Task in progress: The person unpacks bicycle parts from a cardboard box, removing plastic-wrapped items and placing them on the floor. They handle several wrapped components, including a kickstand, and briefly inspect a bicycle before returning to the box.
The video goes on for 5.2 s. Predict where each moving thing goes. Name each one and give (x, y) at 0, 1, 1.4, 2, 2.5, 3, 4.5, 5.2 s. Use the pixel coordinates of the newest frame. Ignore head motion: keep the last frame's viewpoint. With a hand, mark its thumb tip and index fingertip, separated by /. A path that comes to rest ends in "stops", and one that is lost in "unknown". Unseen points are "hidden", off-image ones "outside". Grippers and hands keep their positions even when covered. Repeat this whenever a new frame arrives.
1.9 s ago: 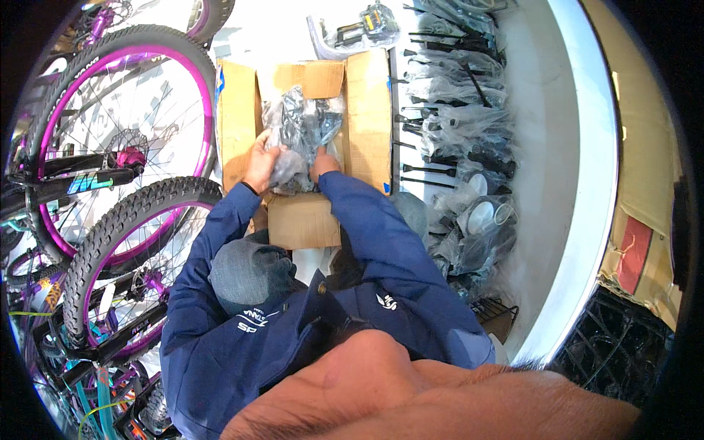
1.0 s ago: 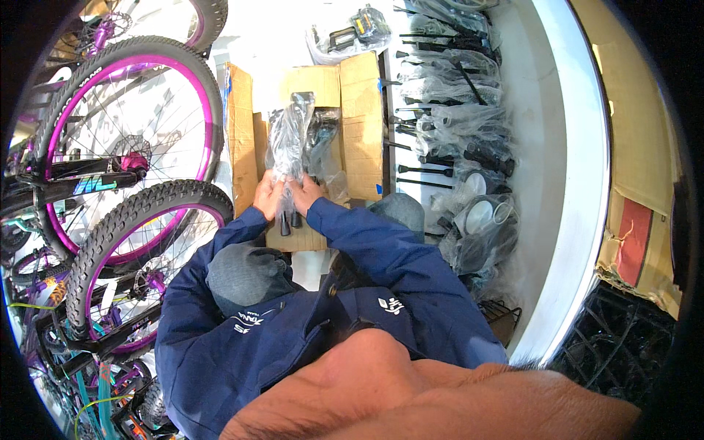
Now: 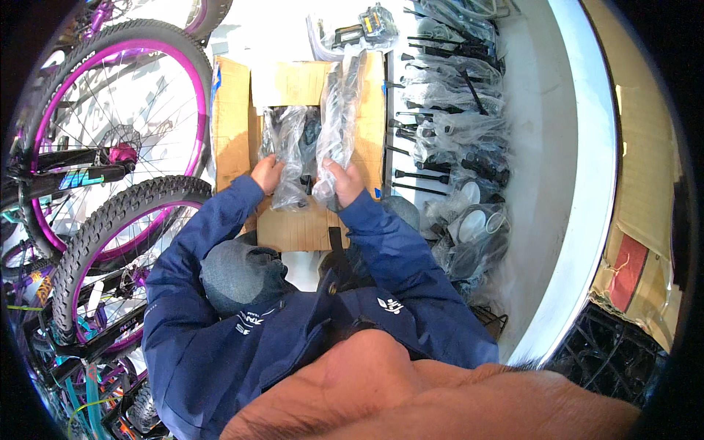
bunch of plastic-wrapped kickstands: (337, 126) (292, 155) (294, 135) (298, 130) (282, 129) (285, 132) (271, 128) (225, 125)
left hand: (283, 164)/(279, 165) (268, 167)/(275, 162) (282, 172)/(278, 158) (287, 162)/(284, 149) (272, 155)/(280, 141) (275, 153)/(279, 144) (266, 141)/(283, 143) (243, 136)/(247, 137)
right hand: (326, 162)/(320, 159) (291, 190)/(288, 179) (292, 178)/(292, 164) (293, 178)/(294, 158) (288, 181)/(292, 161) (289, 175)/(288, 163) (269, 182)/(276, 160) (301, 183)/(316, 178)

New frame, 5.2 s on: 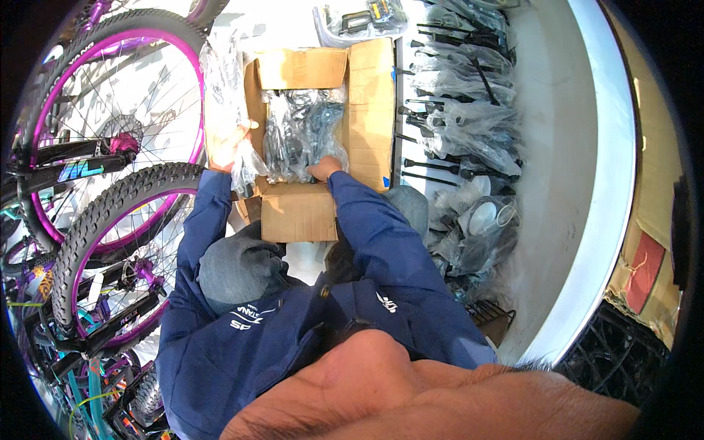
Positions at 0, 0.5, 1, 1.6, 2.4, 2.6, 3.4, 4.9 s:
bunch of plastic-wrapped kickstands: (229, 112) (227, 117) (230, 116) (231, 115) (233, 114) (233, 113) (232, 106) (262, 102)
plastic-wrapped black kickstand: (321, 132) (313, 132) (320, 154) (320, 143) (319, 143) (317, 125) (351, 97) (328, 85)
left hand: (247, 124)/(252, 125) (247, 125)/(252, 125) (245, 124)/(252, 125) (247, 124)/(253, 124) (248, 123)/(255, 126) (248, 123)/(254, 125) (247, 125)/(252, 124) (275, 125)/(284, 125)
right hand: (308, 172)/(323, 167) (301, 153)/(297, 156) (317, 183)/(312, 190) (319, 174)/(320, 175) (310, 175)/(312, 177) (312, 175)/(312, 171) (355, 146)/(333, 148) (333, 134)/(330, 136)

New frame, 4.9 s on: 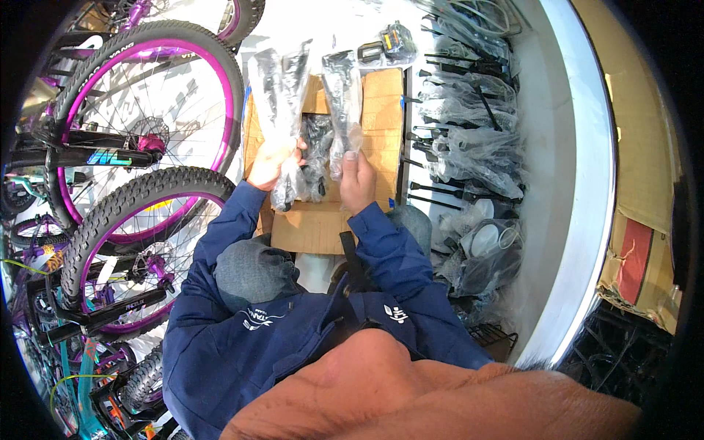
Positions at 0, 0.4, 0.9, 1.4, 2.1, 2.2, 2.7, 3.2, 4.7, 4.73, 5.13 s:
bunch of plastic-wrapped kickstands: (283, 121) (307, 131) (302, 131) (299, 133) (300, 151) (301, 153) (297, 155) (268, 119) (295, 133) stops
plastic-wrapped black kickstand: (343, 110) (330, 107) (335, 114) (328, 116) (334, 128) (333, 133) (336, 133) (332, 94) (336, 110) stops
left hand: (293, 143)/(302, 144) (314, 140)/(321, 140) (314, 144)/(320, 144) (306, 152)/(316, 153) (296, 158)/(303, 157) (297, 159)/(301, 158) (288, 141)/(292, 152) (263, 123)/(283, 122) (290, 137)/(315, 136) stops
right hand: (346, 154)/(343, 157) (329, 145)/(320, 143) (329, 146)/(314, 148) (321, 151)/(311, 151) (331, 157)/(326, 158) (330, 158)/(325, 160) (331, 157)/(327, 161) (337, 146)/(327, 144) (325, 148)/(320, 142) stops

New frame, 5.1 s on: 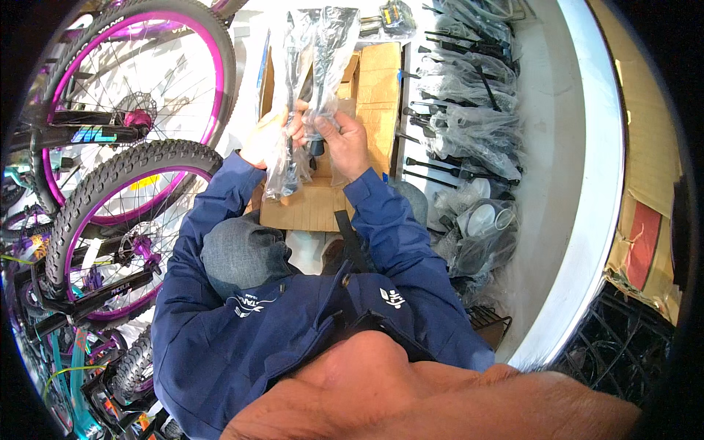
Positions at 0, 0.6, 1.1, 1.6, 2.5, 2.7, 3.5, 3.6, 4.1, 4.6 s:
bunch of plastic-wrapped kickstands: (287, 101) (273, 106) (277, 119) (294, 127) (239, 119) (244, 109) (252, 108) stops
plastic-wrapped black kickstand: (329, 77) (343, 90) (348, 96) (321, 140) (329, 128) (324, 131) (515, 101) (516, 84) (488, 72) (488, 72)
left hand: (282, 108)/(306, 107) (269, 106)/(286, 100) (274, 127)/(267, 126) (300, 142)/(286, 138) (238, 133)/(236, 117) (248, 130)/(230, 106) (261, 124)/(256, 117) (262, 125)/(256, 118) (261, 127)/(260, 120) (263, 127)/(263, 125)
right hand: (318, 120)/(313, 111) (350, 113)/(343, 119) (341, 123)/(337, 127) (300, 166)/(307, 165) (297, 156)/(301, 154) (298, 152)/(294, 154) (481, 90)/(474, 91) (492, 72)/(485, 71) (455, 67)/(454, 80) (442, 87)/(456, 96)

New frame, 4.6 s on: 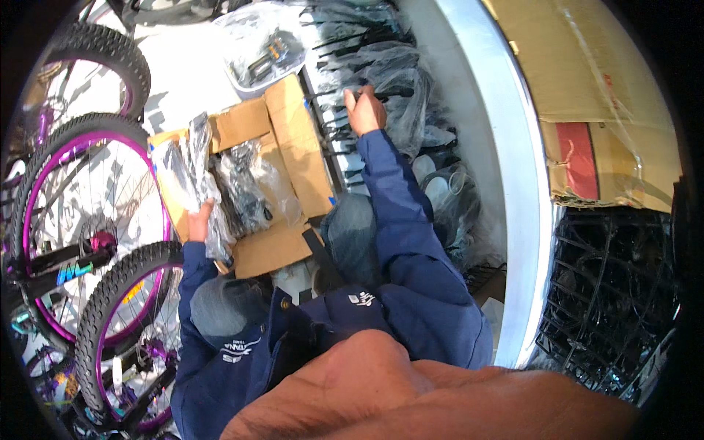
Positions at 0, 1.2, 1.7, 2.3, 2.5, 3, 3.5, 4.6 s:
bunch of plastic-wrapped kickstands: (196, 187) (176, 202) (179, 202) (179, 200) stops
plastic-wrapped black kickstand: hidden hidden hidden (259, 173) (259, 173) (277, 145) (378, 62) (369, 62)
clear plastic wrapper: (405, 110) (399, 114) (399, 114) (399, 114) (399, 114) (399, 114) (399, 114) (424, 88)
left hand: (211, 201)/(210, 199) (183, 214)/(186, 208) (188, 209)/(190, 205) stops
right hand: (348, 93)/(364, 95) (252, 178)/(253, 183) (254, 213)/(262, 202) (264, 193)/(271, 190) (262, 195)/(268, 192) (293, 169)/(287, 169) (371, 72)/(365, 74) (432, 102)/(423, 103)

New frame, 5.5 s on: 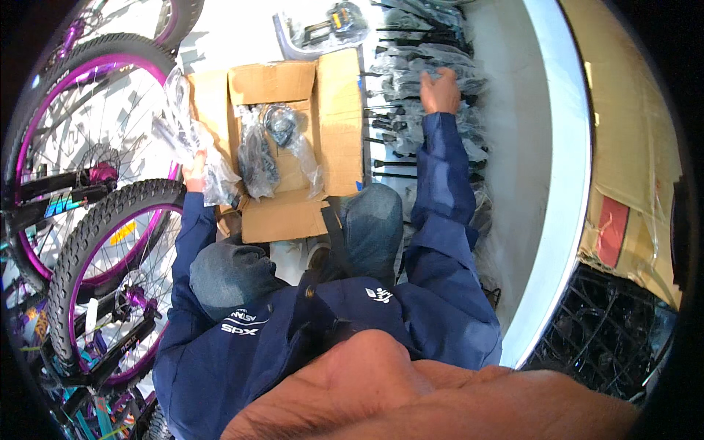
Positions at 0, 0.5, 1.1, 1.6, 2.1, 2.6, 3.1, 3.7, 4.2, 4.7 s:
bunch of plastic-wrapped kickstands: (194, 143) (194, 143) (196, 142) (200, 141) (205, 138) (207, 139) (212, 133) (257, 148) (230, 115) (207, 99)
plastic-wrapped bundle of black parts: (256, 156) (254, 149) (271, 160) (284, 152) (291, 111) (283, 123) (288, 130) (308, 113) (273, 128) (273, 95)
left hand: (198, 154)/(202, 150) (201, 154)/(201, 148) (204, 149)/(204, 144) (209, 150)/(210, 149) (216, 152)/(216, 160) (220, 150)/(221, 150) (229, 148)/(230, 145) (264, 164)/(264, 159) (244, 89)/(264, 76) (204, 73)/(246, 41)
right hand: (422, 75)/(435, 76) (249, 169)/(272, 150) (276, 189)/(279, 187) (288, 182)/(281, 174) (290, 142)/(294, 133) (291, 81)/(292, 74) (317, 109)/(321, 107) (324, 157)/(316, 150) (288, 178)/(287, 133) (320, 104)/(306, 74)

